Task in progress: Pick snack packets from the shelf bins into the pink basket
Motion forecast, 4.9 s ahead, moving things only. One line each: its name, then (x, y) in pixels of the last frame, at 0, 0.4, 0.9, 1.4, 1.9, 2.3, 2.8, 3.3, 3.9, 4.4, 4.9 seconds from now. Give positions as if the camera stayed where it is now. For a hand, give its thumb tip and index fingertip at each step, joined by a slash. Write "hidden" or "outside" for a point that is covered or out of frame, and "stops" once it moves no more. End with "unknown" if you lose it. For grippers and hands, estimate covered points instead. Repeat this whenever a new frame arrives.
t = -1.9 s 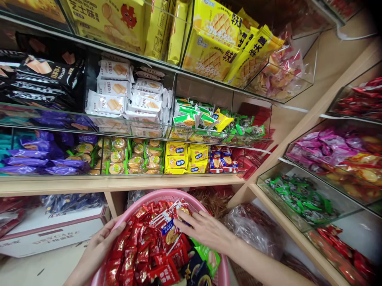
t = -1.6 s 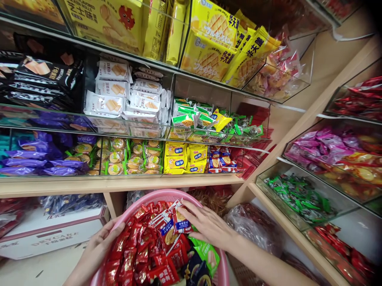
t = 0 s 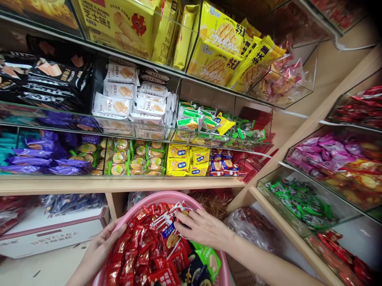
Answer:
pink basket filled with snacks: (163, 252) (163, 253) (162, 252) (161, 253) (161, 256) (161, 260) (160, 260) (160, 260) (159, 261) stops
blue and red cracker packet: (184, 219) (188, 211) (182, 214) (181, 215) (182, 225) (183, 230) (182, 219) stops
red biscuit packet with white lettering: (164, 276) (164, 276) (164, 276) (164, 276) (164, 276) (164, 276) (164, 276) (164, 276) (164, 274) (168, 271) (173, 265)
right hand: (188, 228)/(177, 224) (191, 218)/(190, 199) (180, 219)/(187, 209) (176, 221)/(187, 206) (178, 222)/(185, 200) (185, 253)/(178, 221) (189, 232)/(174, 210) (189, 231)/(174, 206) (176, 259)/(178, 261) (184, 258)/(184, 269) (191, 250)/(191, 258)

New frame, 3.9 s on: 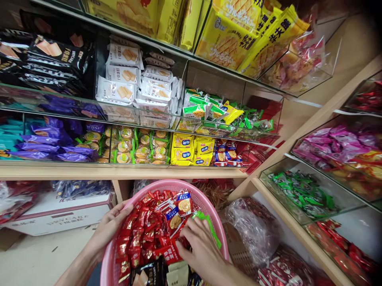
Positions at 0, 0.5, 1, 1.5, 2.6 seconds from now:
red biscuit packet with white lettering: (169, 252) (173, 250) (178, 245) (167, 246) hidden
right hand: (181, 240)/(182, 242) (188, 239)/(188, 248) (195, 232)/(194, 239) (179, 243)/(171, 237) (162, 285)/(164, 257)

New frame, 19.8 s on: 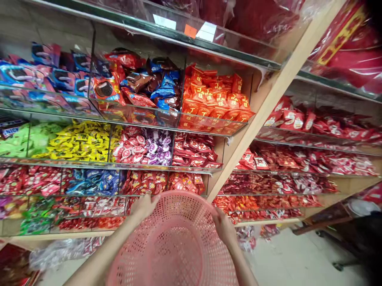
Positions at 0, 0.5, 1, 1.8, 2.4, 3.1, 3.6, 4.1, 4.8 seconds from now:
pink perforated basket: (176, 251) (182, 256) (184, 252) (176, 253) (177, 253) (178, 255) (179, 256) (179, 259) (179, 260)
small red candy packet: hidden hidden hidden hidden hidden hidden hidden (184, 225) (181, 240)
left hand: (158, 196)/(151, 202) (163, 203)/(155, 206) (165, 199)/(157, 202) (164, 196)/(155, 199) (163, 199)/(154, 201) unknown
right hand: (217, 215)/(215, 208) (216, 216)/(215, 208) (217, 209)/(214, 205) (191, 188)/(190, 191) (186, 188)/(186, 193) (180, 187)/(183, 190) (189, 181)/(195, 187) (186, 221)/(190, 220) (182, 229)/(191, 235)

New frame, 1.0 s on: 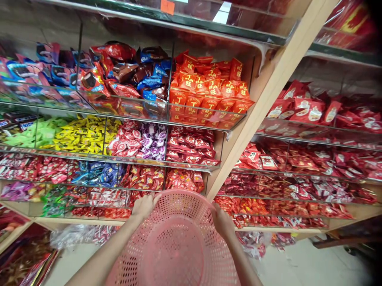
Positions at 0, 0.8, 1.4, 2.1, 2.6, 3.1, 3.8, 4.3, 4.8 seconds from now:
pink perforated basket: (175, 249) (166, 250) (167, 250) (168, 252) (169, 253) (168, 256) (168, 258) stops
small red candy packet: hidden hidden hidden hidden hidden (175, 222) (174, 238) (172, 242) (169, 230)
right hand: (213, 210)/(212, 205) (186, 185)/(186, 188) (182, 185)/(182, 190) (176, 184)/(179, 187) (186, 178)/(191, 185) (177, 219)/(182, 218) (176, 226)/(185, 233) (167, 249)/(168, 223) (171, 241)/(168, 225)

